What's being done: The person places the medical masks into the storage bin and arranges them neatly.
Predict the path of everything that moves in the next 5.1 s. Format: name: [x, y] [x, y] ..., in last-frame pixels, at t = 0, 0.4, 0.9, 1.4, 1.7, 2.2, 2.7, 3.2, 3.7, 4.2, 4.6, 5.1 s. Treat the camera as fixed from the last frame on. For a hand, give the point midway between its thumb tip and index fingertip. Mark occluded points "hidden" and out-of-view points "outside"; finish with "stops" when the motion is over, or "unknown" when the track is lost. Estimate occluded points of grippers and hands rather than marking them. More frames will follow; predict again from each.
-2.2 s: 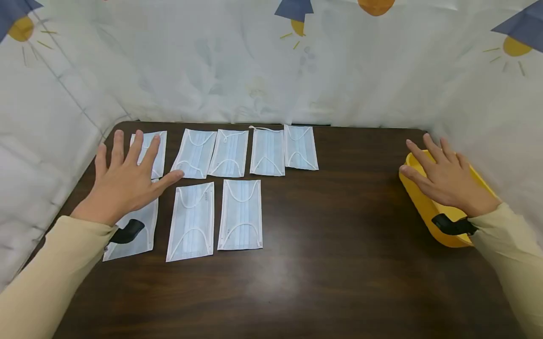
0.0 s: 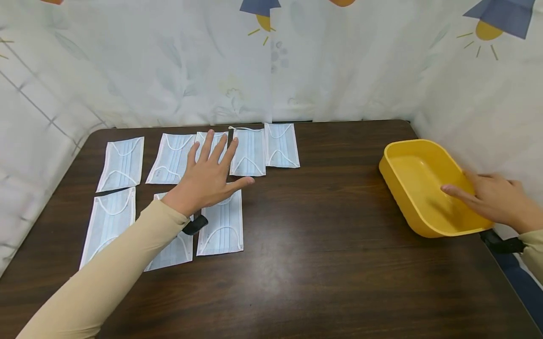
yellow plastic storage bin: [434, 189] [428, 193] [422, 194] [418, 195] [410, 194] [402, 195] [387, 199] [375, 200] [362, 200] [353, 200] [351, 197] [350, 195]
right hand: [452, 174] [449, 185] [442, 184] [440, 186] [433, 187] [425, 189] [412, 194] [398, 198] [383, 197] [376, 196] [370, 189] [368, 182]

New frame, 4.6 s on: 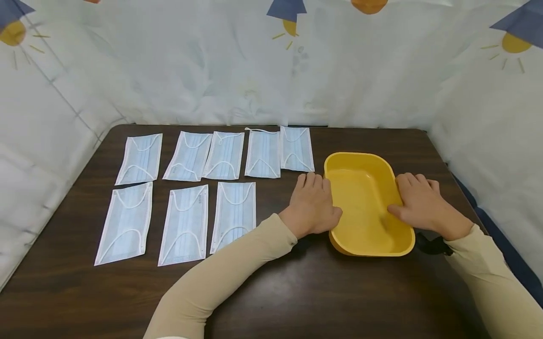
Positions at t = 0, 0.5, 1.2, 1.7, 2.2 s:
left hand: [323, 201] [322, 199] [319, 198] [322, 191] [306, 164]
right hand: [386, 198] [385, 190] stops

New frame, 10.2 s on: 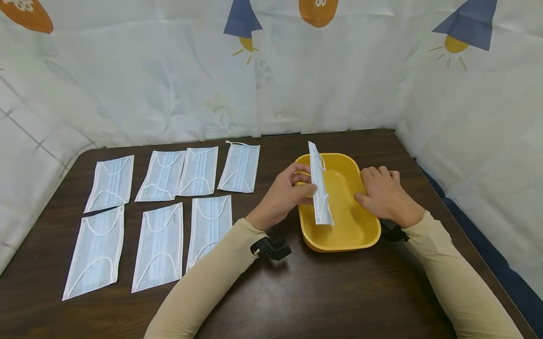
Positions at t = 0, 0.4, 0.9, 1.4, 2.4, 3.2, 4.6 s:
light blue medical mask: [320, 185] [322, 192] [327, 194] [336, 190] [330, 198] [335, 207] [335, 207]
left hand: [309, 180] [311, 187] [316, 194] [324, 187] [318, 182] [315, 174] [280, 159]

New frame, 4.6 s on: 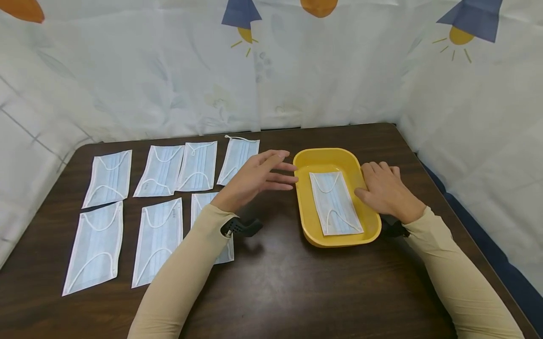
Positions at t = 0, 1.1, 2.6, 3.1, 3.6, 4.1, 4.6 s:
light blue medical mask: [238, 161] [238, 161] [238, 161] [238, 161] [242, 162] [244, 164] [246, 170]
left hand: [281, 155] [219, 140] [208, 154] [213, 160] [214, 163] [217, 161] [221, 164]

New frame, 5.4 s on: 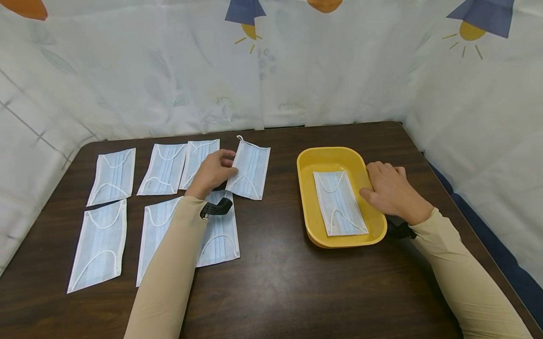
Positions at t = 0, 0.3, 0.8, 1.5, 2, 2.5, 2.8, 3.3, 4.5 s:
light blue medical mask: [249, 170] [251, 172] [254, 171] [254, 166] [257, 164] [261, 161] [266, 158] [276, 153] [305, 152]
left hand: [226, 162] [227, 162] [230, 162] [234, 155] [238, 153] [245, 150] [249, 147] [259, 142] [291, 141]

